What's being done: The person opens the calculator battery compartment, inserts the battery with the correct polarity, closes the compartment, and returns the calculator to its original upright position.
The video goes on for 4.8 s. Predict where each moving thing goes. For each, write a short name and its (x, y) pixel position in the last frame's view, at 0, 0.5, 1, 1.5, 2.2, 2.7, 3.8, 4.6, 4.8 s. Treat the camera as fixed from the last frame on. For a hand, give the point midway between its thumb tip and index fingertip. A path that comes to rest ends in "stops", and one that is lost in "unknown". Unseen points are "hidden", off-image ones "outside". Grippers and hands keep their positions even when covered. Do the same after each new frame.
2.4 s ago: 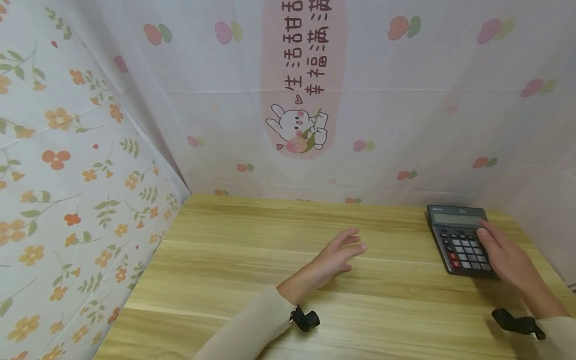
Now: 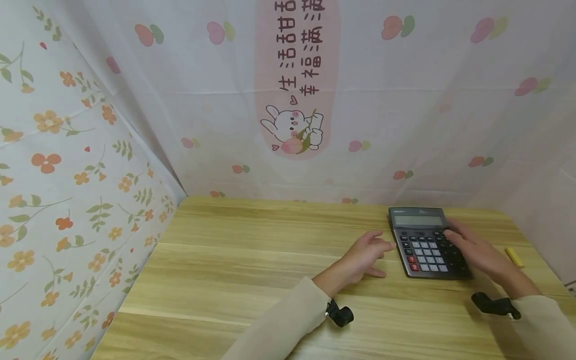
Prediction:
dark gray desktop calculator: (427, 243) (411, 245) (399, 248) (391, 254) (378, 265) (371, 269) (356, 279) (346, 284) (343, 285)
left hand: (394, 238) (387, 238) (379, 240) (371, 247) (357, 257) (350, 261) (332, 272) (321, 277) (317, 277)
right hand: (454, 224) (437, 226) (431, 226) (423, 231) (408, 244) (401, 247) (387, 258) (378, 263) (375, 265)

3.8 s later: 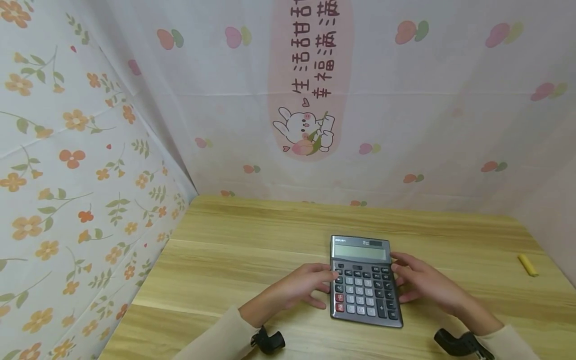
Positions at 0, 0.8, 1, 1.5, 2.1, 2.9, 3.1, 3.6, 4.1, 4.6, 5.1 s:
dark gray desktop calculator: (364, 281) (355, 285) (352, 286) (348, 285) (348, 285) stops
left hand: (340, 273) (329, 278) (325, 278) (325, 272) (323, 256) (323, 251) (323, 250) (320, 250) (322, 270) (322, 277) (324, 286)
right hand: (396, 261) (387, 266) (384, 267) (380, 265) (379, 255) (377, 253) (377, 251) (377, 250) (378, 244) stops

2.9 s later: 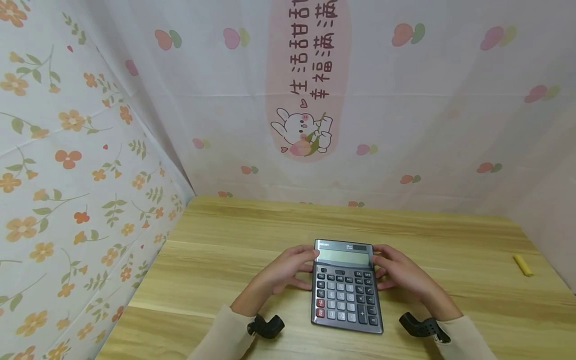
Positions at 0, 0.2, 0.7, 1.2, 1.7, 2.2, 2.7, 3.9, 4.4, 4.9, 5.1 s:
dark gray desktop calculator: (346, 285) (345, 283) (345, 281) (345, 281) (345, 281) (345, 281) (345, 281) (344, 279) (343, 278) stops
left hand: (321, 251) (321, 250) (318, 251) (320, 270) (320, 278) (322, 287) (321, 311) (318, 307) (318, 312) (318, 297) (317, 292)
right hand: (375, 254) (375, 251) (375, 251) (375, 245) stops

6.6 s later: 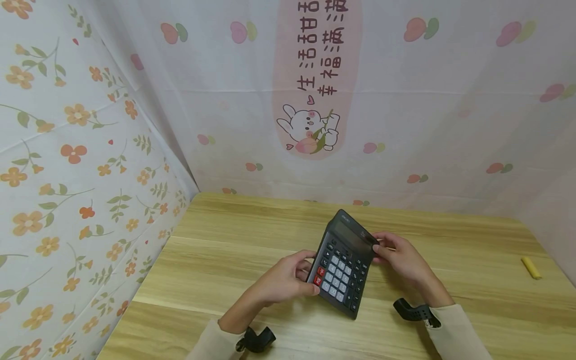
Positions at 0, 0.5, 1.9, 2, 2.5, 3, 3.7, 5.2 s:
right hand: (376, 243) (375, 241) (381, 228) (381, 229) (378, 232) (376, 236) (379, 236) (373, 243)

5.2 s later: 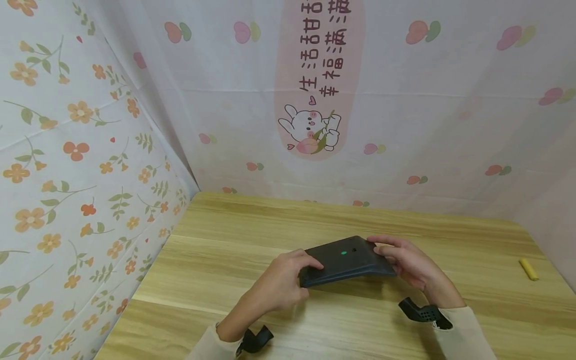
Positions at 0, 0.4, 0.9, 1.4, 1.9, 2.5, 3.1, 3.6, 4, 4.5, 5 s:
dark gray desktop calculator: (347, 260) (343, 260) (342, 262) (339, 266) (339, 268) stops
left hand: (316, 281) (313, 279) (315, 266) (306, 258) (307, 260) stops
right hand: (373, 244) (377, 244) (376, 246) (375, 252) (375, 255) (374, 258) stops

